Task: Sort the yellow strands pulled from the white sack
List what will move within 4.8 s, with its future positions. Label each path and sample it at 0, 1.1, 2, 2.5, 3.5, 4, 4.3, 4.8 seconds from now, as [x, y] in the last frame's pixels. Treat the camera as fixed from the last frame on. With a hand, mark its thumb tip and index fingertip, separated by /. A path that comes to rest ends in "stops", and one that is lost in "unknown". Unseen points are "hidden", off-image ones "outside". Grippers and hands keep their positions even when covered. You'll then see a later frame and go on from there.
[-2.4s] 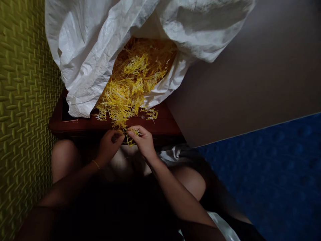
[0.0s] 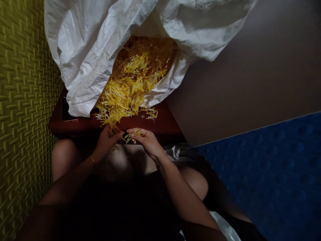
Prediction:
tangled bunch of yellow strands: [113, 128] [105, 136] [110, 128] [115, 131] [114, 135] [115, 137] [118, 141] [121, 139]
small clump of yellow strands: [151, 113] [151, 113] [151, 113] [151, 112] [151, 134] hidden hidden hidden
small tuft of yellow strands: [134, 134] [171, 120] hidden hidden hidden hidden hidden hidden
left hand: [123, 133]/[119, 131] [108, 123]/[109, 125] [116, 133]/[116, 128] [118, 137]/[122, 133] [115, 137]/[119, 131] [117, 137]/[120, 134] [117, 141]/[123, 137] [125, 141]/[120, 139]
right hand: [131, 135]/[128, 131] [154, 121]/[157, 123] [151, 148]/[151, 146] [148, 110]/[153, 103] [152, 141]/[150, 135] [124, 135]/[123, 130] [123, 136]/[122, 135] [124, 137]/[123, 138]

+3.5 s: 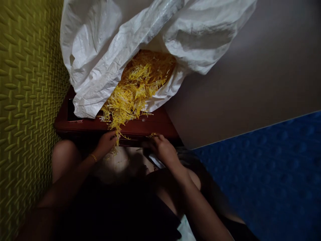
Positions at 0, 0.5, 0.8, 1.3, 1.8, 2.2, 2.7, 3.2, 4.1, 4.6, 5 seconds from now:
tangled bunch of yellow strands: [117, 136] [119, 137] [122, 142] [124, 140] [125, 143] [125, 143] [125, 145] [123, 143] [125, 153] [123, 142] [125, 150]
left hand: [118, 138]/[122, 132] [120, 138]/[123, 135] [121, 141]/[126, 138] [128, 141]/[123, 139] [128, 140]/[125, 140] [128, 139]/[123, 142] [129, 139]/[124, 143] [124, 134]/[125, 137] [130, 140]/[128, 146] [123, 132]/[124, 133] [130, 142]/[132, 146]
right hand: [152, 143]/[150, 137] [127, 135]/[126, 131] [126, 137]/[125, 136] [128, 138]/[127, 138] [132, 134]/[128, 135] [130, 137]/[127, 136] [131, 134]/[130, 133] [135, 131]/[134, 132] [145, 125]/[144, 127] [139, 132]/[138, 131] [130, 136]/[127, 135]

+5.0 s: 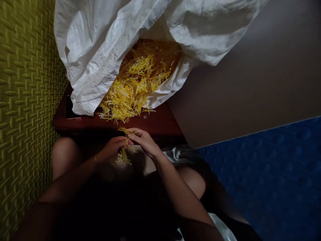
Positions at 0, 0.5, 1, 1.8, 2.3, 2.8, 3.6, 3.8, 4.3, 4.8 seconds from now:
tangled bunch of yellow strands: [124, 149] [126, 149] [125, 146] [124, 149] [123, 139] [126, 139] [129, 137] [129, 137] [130, 136] [124, 133]
left hand: [129, 141]/[131, 144] [131, 143]/[132, 149] [131, 140]/[130, 147] [125, 134]/[126, 139] [121, 127]/[121, 130] [122, 129]/[121, 130] [127, 135]/[126, 132] [127, 136]/[124, 138] [126, 136]/[124, 138] [122, 130]/[119, 134]
right hand: [129, 135]/[127, 133] [129, 135]/[129, 135] [144, 126]/[141, 125] [157, 118]/[157, 120] [132, 135]/[128, 133] [133, 131]/[125, 136] [129, 132]/[130, 134] [128, 133]/[129, 135] [138, 128]/[137, 129] [133, 130]/[129, 126]

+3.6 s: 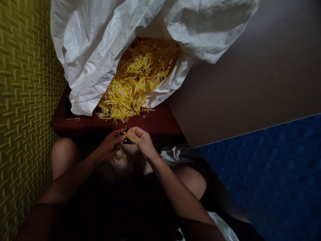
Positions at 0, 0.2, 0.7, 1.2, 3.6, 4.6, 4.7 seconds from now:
tangled bunch of yellow strands: [128, 137] [128, 137] [129, 136] [123, 133] [113, 131] [120, 133] [121, 133]
left hand: [126, 135]/[125, 132] [126, 136]/[123, 138] [125, 136]/[123, 138] [121, 130]/[119, 134] [111, 123]/[115, 118] [118, 128]/[114, 128] [118, 129]/[117, 129]
right hand: [128, 132]/[129, 134] [127, 133]/[128, 135] [137, 127]/[136, 129] [132, 130]/[128, 125] unknown

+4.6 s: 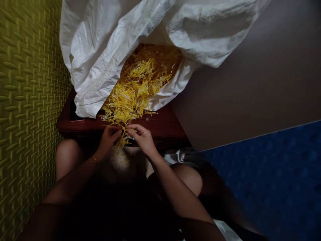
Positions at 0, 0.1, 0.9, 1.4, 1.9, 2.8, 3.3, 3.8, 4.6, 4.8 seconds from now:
tangled bunch of yellow strands: [123, 135] [125, 135] [123, 136] [124, 135] [127, 138] [121, 136] [123, 138] [128, 140] [125, 134] [127, 135]
left hand: [121, 130]/[117, 130] [122, 131]/[120, 131] [125, 135]/[124, 138] [124, 133]/[124, 135] [129, 140]/[127, 139] [121, 131]/[118, 134] [124, 133]/[121, 135] [125, 133]/[122, 135] [121, 130]/[120, 131] [123, 131]/[122, 131]
right hand: [129, 130]/[127, 128] [130, 129]/[129, 126] [135, 127]/[134, 128] [131, 131]/[126, 129] [131, 130]/[130, 127] [152, 117]/[150, 118] [130, 132]/[126, 132] [131, 131]/[132, 131] [151, 130]/[153, 131] [147, 144]/[147, 145]

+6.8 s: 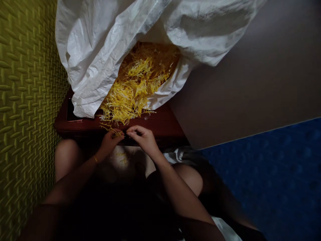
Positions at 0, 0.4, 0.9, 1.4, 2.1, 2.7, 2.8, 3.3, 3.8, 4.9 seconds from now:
tangled bunch of yellow strands: [115, 131] [121, 140] [129, 147] [129, 147] [130, 147] [130, 149] [128, 150] [130, 148] [131, 150] [130, 145]
left hand: [126, 136]/[123, 134] [129, 140]/[127, 136] [128, 139]/[126, 139] [126, 137]/[124, 139] [132, 136]/[125, 140] [130, 138]/[125, 143] [130, 138]/[125, 143] [130, 137]/[126, 141] [131, 138]/[127, 143] [126, 133]/[123, 138]
right hand: [128, 133]/[127, 133] [125, 136]/[124, 135] [129, 130]/[128, 130] [125, 135]/[126, 134] [132, 128]/[130, 128] [152, 120]/[149, 122] [167, 115]/[163, 117] [140, 134]/[138, 133] [148, 121]/[146, 125] [131, 134]/[130, 136]

